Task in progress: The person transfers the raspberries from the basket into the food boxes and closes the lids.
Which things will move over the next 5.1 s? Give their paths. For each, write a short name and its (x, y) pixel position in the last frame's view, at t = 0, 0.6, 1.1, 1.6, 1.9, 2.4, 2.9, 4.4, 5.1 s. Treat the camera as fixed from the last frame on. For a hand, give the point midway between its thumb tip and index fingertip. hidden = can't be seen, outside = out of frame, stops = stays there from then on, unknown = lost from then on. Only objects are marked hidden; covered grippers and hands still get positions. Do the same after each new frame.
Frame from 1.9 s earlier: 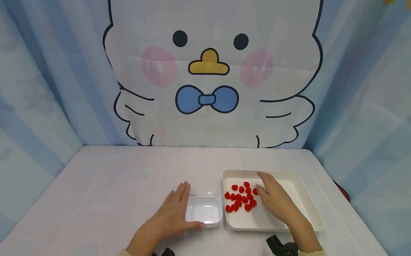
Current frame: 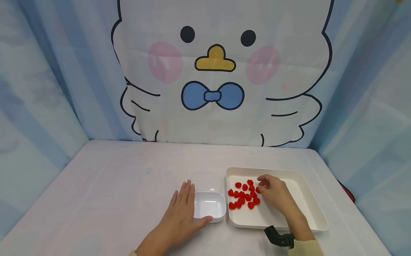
red raspberry: (258, 190) (257, 190) (257, 185) (246, 183) (240, 184) (228, 189) (216, 194) (210, 215) (210, 215)
right hand: (259, 183) (257, 185) (257, 180) (246, 178) (239, 180) (227, 184) (217, 191) (214, 194) (237, 180)

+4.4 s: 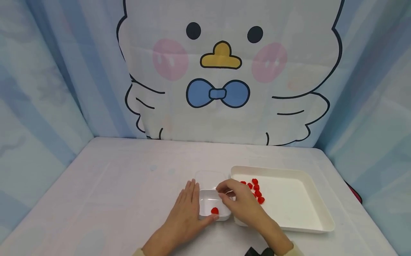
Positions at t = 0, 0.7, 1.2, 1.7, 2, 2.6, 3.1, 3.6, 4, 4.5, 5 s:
red raspberry: (261, 200) (261, 200) (261, 200) (261, 200) (261, 200) (258, 201) (259, 198) (257, 193) (251, 192) (239, 193) (230, 194)
right hand: (219, 193) (242, 180) (254, 182) (260, 185) (260, 190) (259, 195) (260, 194) (258, 189) (251, 186) (239, 187) (232, 190)

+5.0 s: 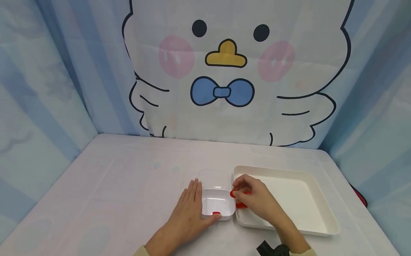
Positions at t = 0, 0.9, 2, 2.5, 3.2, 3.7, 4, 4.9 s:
red raspberry: (233, 193) (221, 203) (215, 197) stops
right hand: (235, 189) (226, 195) (242, 185) (251, 183) (258, 184) (259, 186) (260, 185) (259, 188)

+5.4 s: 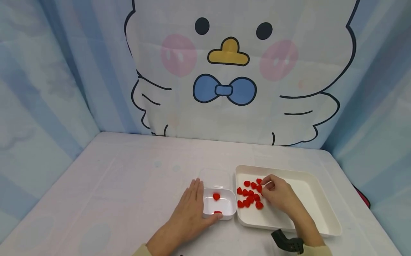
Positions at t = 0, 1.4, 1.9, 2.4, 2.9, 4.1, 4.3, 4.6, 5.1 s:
red raspberry: (262, 191) (259, 189) (253, 188) (244, 188) (238, 192) (219, 202) (215, 211) stops
right hand: (263, 187) (259, 184) (252, 183) (243, 184) (239, 188) (224, 197) (228, 194) (240, 186) (250, 184)

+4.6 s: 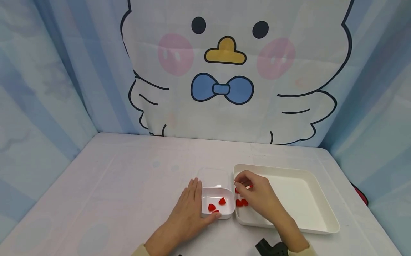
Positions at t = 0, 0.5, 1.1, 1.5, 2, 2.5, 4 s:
right hand: (236, 183) (246, 181) (253, 182) (257, 184) (257, 186) (256, 185) (253, 180)

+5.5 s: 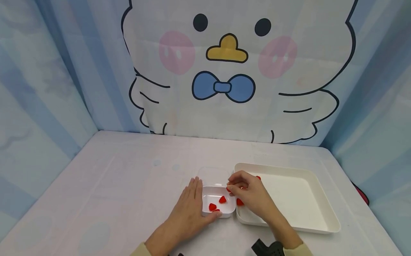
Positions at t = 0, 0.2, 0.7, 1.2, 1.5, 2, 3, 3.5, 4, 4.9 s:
red raspberry: (229, 189) (226, 190) (221, 193) (219, 195) (215, 203) stops
right hand: (229, 184) (226, 185) (220, 188) (220, 190) (220, 190) (237, 177) (250, 177) (252, 180) (252, 182) (255, 179)

